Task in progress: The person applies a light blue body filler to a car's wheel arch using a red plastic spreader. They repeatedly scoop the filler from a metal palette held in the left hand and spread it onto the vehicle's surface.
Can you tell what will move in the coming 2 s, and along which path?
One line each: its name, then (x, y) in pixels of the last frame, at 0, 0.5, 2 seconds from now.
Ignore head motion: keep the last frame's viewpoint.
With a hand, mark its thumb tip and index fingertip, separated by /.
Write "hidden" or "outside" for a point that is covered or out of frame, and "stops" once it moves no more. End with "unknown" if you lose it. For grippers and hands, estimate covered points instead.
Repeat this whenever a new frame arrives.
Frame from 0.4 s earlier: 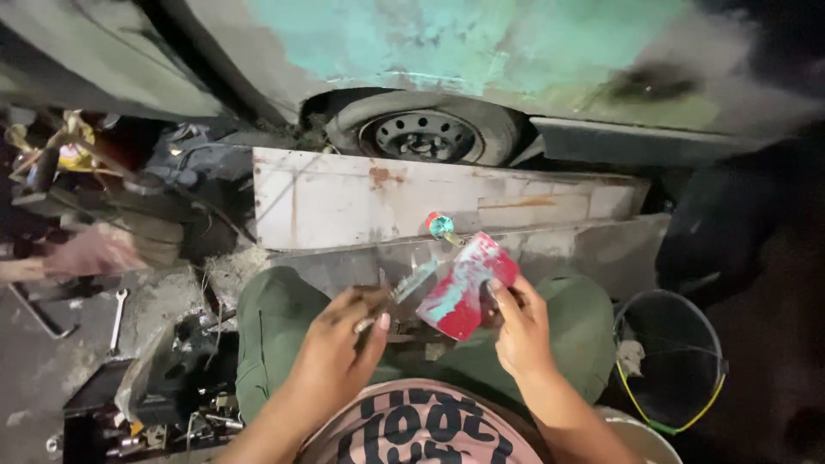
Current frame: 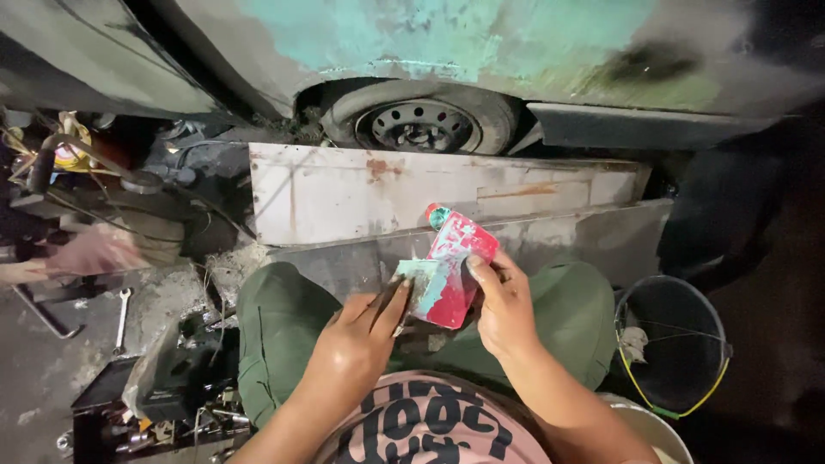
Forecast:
red plastic spreader: (454, 269) (472, 271) (465, 261)
metal filler palette: (412, 286) (384, 281) (430, 292)
left hand: (380, 320)/(403, 288) (372, 313)/(374, 316) (404, 326)/(418, 294)
right hand: (475, 257)/(465, 245) (498, 269)/(492, 258) (481, 261)/(472, 256)

